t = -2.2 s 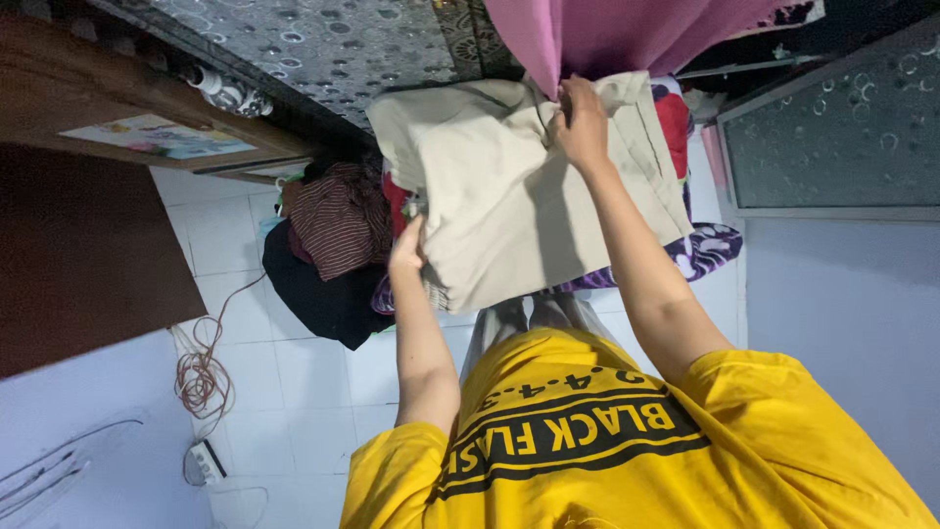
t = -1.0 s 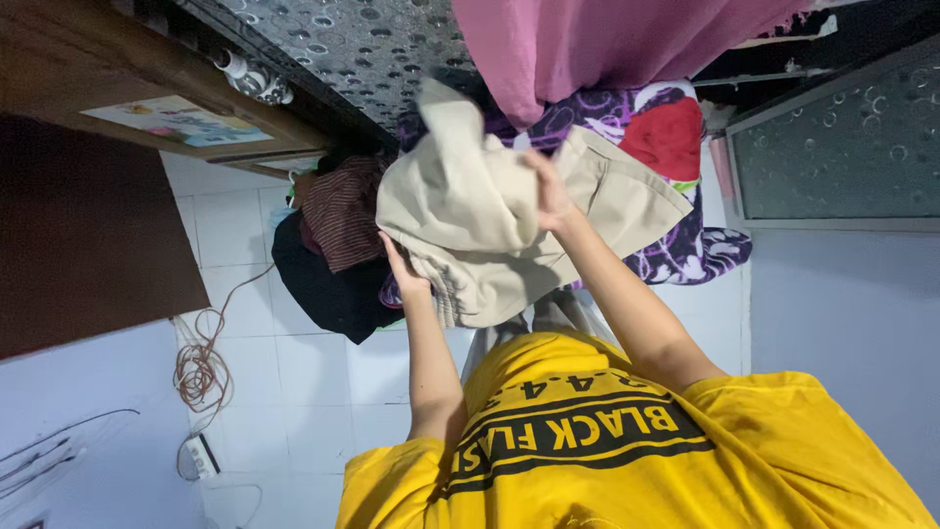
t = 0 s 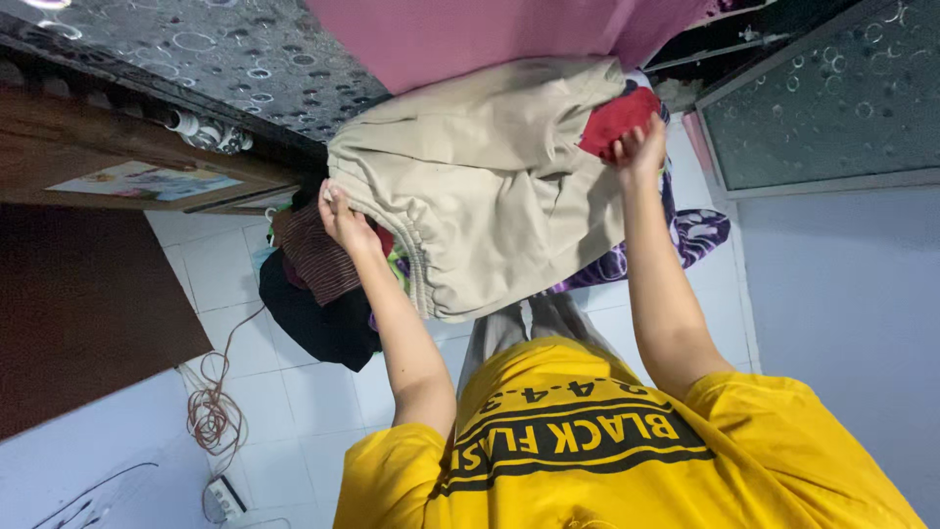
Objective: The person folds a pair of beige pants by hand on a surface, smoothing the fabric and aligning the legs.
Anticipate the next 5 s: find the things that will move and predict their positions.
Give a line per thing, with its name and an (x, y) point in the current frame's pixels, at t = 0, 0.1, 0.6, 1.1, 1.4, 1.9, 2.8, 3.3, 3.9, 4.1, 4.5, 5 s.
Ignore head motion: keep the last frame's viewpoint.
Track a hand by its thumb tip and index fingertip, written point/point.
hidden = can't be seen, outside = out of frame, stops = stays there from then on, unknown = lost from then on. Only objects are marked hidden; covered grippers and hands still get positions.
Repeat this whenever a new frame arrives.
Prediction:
beige shorts: (477, 184) (476, 186) (464, 181) (483, 196) (485, 189) (486, 183) (494, 187) (496, 203) stops
left hand: (337, 188)/(327, 179) (338, 190)/(327, 181) (330, 193)/(294, 192) (396, 230)/(389, 225) (382, 214)/(373, 208) (427, 236)/(417, 243) (594, 285)/(615, 248) (534, 212)/(517, 179) (468, 231)/(453, 203) (452, 240)/(434, 212) (426, 240)/(410, 214) (422, 244)/(406, 217)
right hand: (654, 104)/(654, 106) (611, 111)/(623, 105) (581, 75)/(585, 63) (595, 153)/(595, 152) (618, 115)/(628, 93) (605, 174)/(633, 166) (620, 153)/(631, 141) (544, 204)/(542, 182) (576, 196)/(591, 164) (530, 233)/(541, 199) (463, 288)/(458, 255) (488, 280)/(490, 246)

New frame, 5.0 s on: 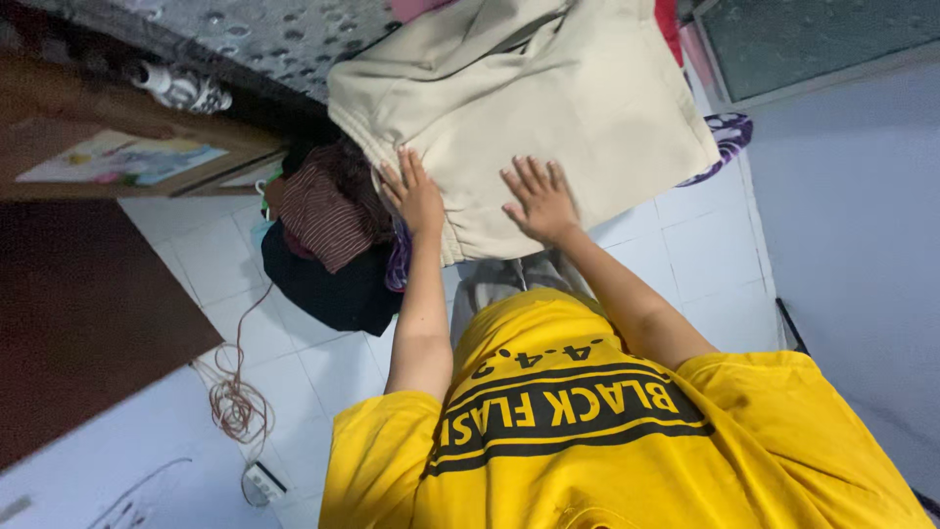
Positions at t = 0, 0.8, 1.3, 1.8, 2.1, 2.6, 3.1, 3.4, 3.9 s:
beige shorts: (521, 125) (521, 125) (521, 125) (521, 125) (521, 125) (521, 125) (548, 66) (535, 57) (545, 88)
left hand: (430, 178)/(410, 148) (511, 155)/(487, 126) (541, 114)/(526, 80) (468, 127)/(446, 98) (469, 126)/(446, 95) (462, 133)/(441, 102) (638, 181)/(663, 122) (613, 124)/(605, 68) (569, 154)/(551, 141)
right hand: (505, 207)/(505, 170) (592, 150)/(596, 112) (607, 77)/(601, 35) (566, 63)/(592, 21) (502, 119)/(500, 80) (576, 89)/(585, 45) (605, 20)/outside (603, 30)/(598, 12) (621, 109)/(624, 117)

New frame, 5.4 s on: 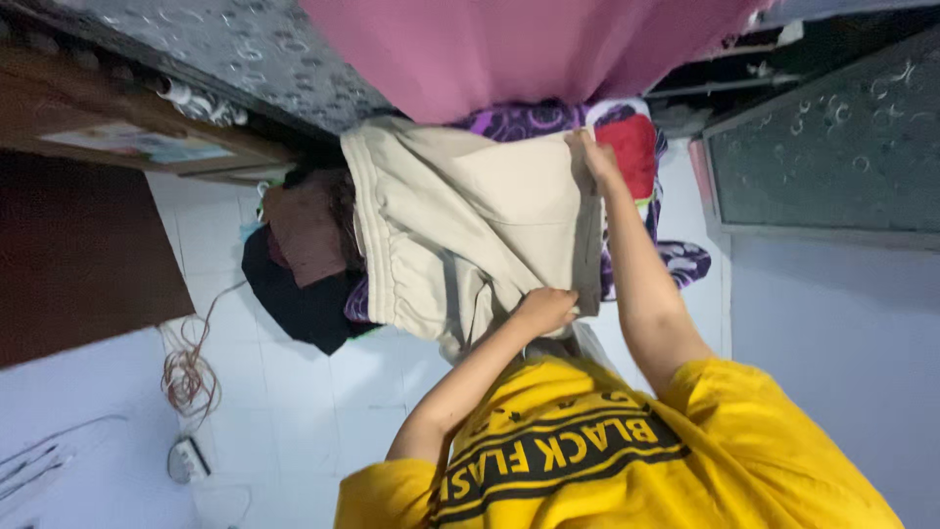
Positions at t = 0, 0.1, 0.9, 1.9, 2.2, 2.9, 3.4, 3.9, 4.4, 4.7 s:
beige shorts: (477, 228) (477, 228) (512, 213) (512, 213) (502, 222) (510, 220) (501, 215) (503, 208) (510, 205) (510, 205)
left hand: (569, 315)/(566, 306) (573, 317)/(569, 313) (512, 186)/(509, 150) (440, 240)/(415, 216) (423, 277)/(379, 260) (399, 232)/(387, 230) (384, 150)/(388, 149) (367, 137)/(356, 133) (483, 184)/(472, 149) (473, 198)/(455, 164)
right hand: (578, 131)/(575, 142) (587, 121)/(583, 129) (513, 206)/(508, 173) (461, 221)/(456, 188) (488, 211)/(495, 175) (540, 225)/(557, 193) (630, 159)/(666, 143) (657, 111)/(695, 101) (535, 189)/(544, 157) (557, 198)/(577, 169)

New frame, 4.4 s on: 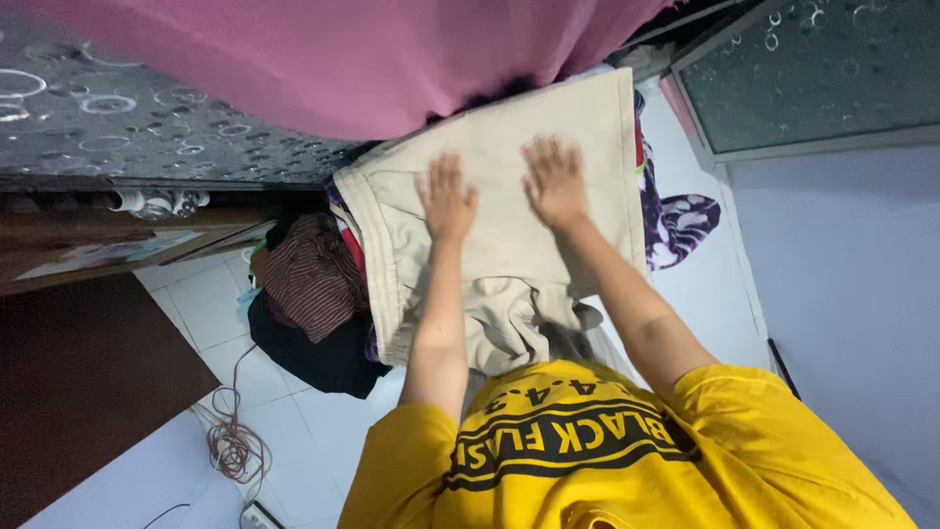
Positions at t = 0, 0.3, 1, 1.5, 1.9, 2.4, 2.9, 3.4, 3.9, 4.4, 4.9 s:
beige shorts: (492, 217) (492, 217) (492, 217) (492, 217) (492, 217) (492, 217) (492, 217) (492, 217) (512, 204) (503, 192) (486, 198)
left hand: (472, 186)/(453, 154) (466, 202)/(440, 173) (564, 221)/(556, 181) (529, 151)/(507, 116) (458, 147)/(434, 120) (415, 185)/(390, 156) (425, 205)/(405, 172) (422, 215)/(402, 182) (402, 227)/(372, 211) (393, 222)/(376, 215) (454, 169)/(434, 139)
right hand: (526, 180)/(527, 145) (550, 184)/(565, 149) (576, 203)/(582, 169) (598, 121)/(624, 76) (570, 103)/(600, 63) (433, 170)/(435, 128) (469, 178)/(466, 143) (611, 188)/(632, 158) (472, 218)/(469, 182) (422, 191)/(405, 164) (478, 161)/(469, 125)

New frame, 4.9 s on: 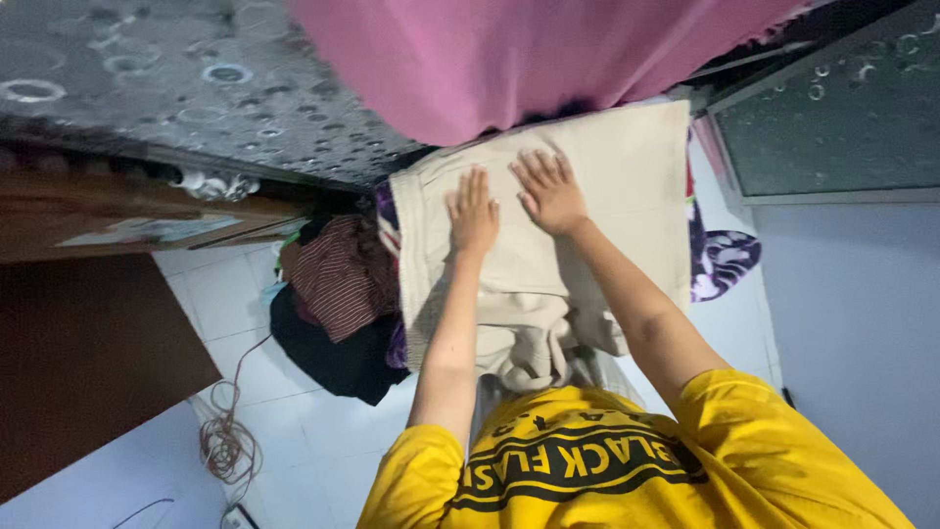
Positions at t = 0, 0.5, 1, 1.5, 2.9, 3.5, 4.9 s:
left hand: (495, 201)/(479, 170) (488, 198)/(465, 170) (498, 233)/(474, 206) (539, 238)/(526, 201) (450, 199)/(430, 171) (447, 232)/(433, 201) (489, 251)/(438, 256)
right hand: (521, 196)/(516, 161) (612, 163)/(636, 129) (559, 264)/(562, 231) (606, 237)/(641, 202) (477, 180)/(487, 140) (474, 224)/(468, 192) (581, 245)/(573, 211)

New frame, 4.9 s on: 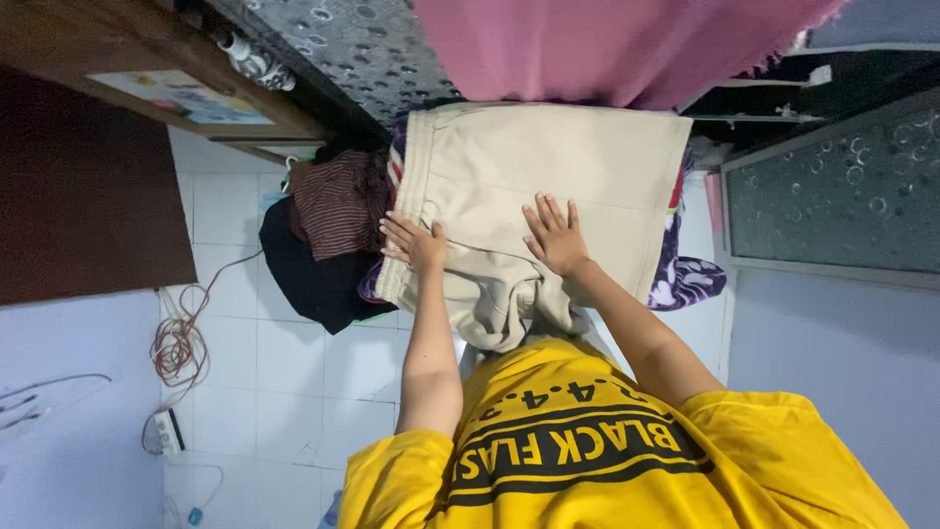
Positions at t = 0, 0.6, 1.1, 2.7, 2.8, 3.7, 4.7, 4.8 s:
beige shorts: (529, 213) (548, 203) (536, 206) (683, 138) (702, 148) (525, 196) (507, 195) (507, 193)
left hand: (443, 221)/(392, 208) (508, 207)/(507, 188) (461, 168)/(466, 171) outside outside (396, 124)/(392, 117) (376, 141)/(384, 142) (379, 147)/(352, 144)
right hand: (528, 238)/(530, 204) (495, 173)/(498, 165) (534, 138)/(534, 120) outside outside (387, 310)/(377, 282) (666, 148)/(690, 131) (668, 146)/(704, 131)

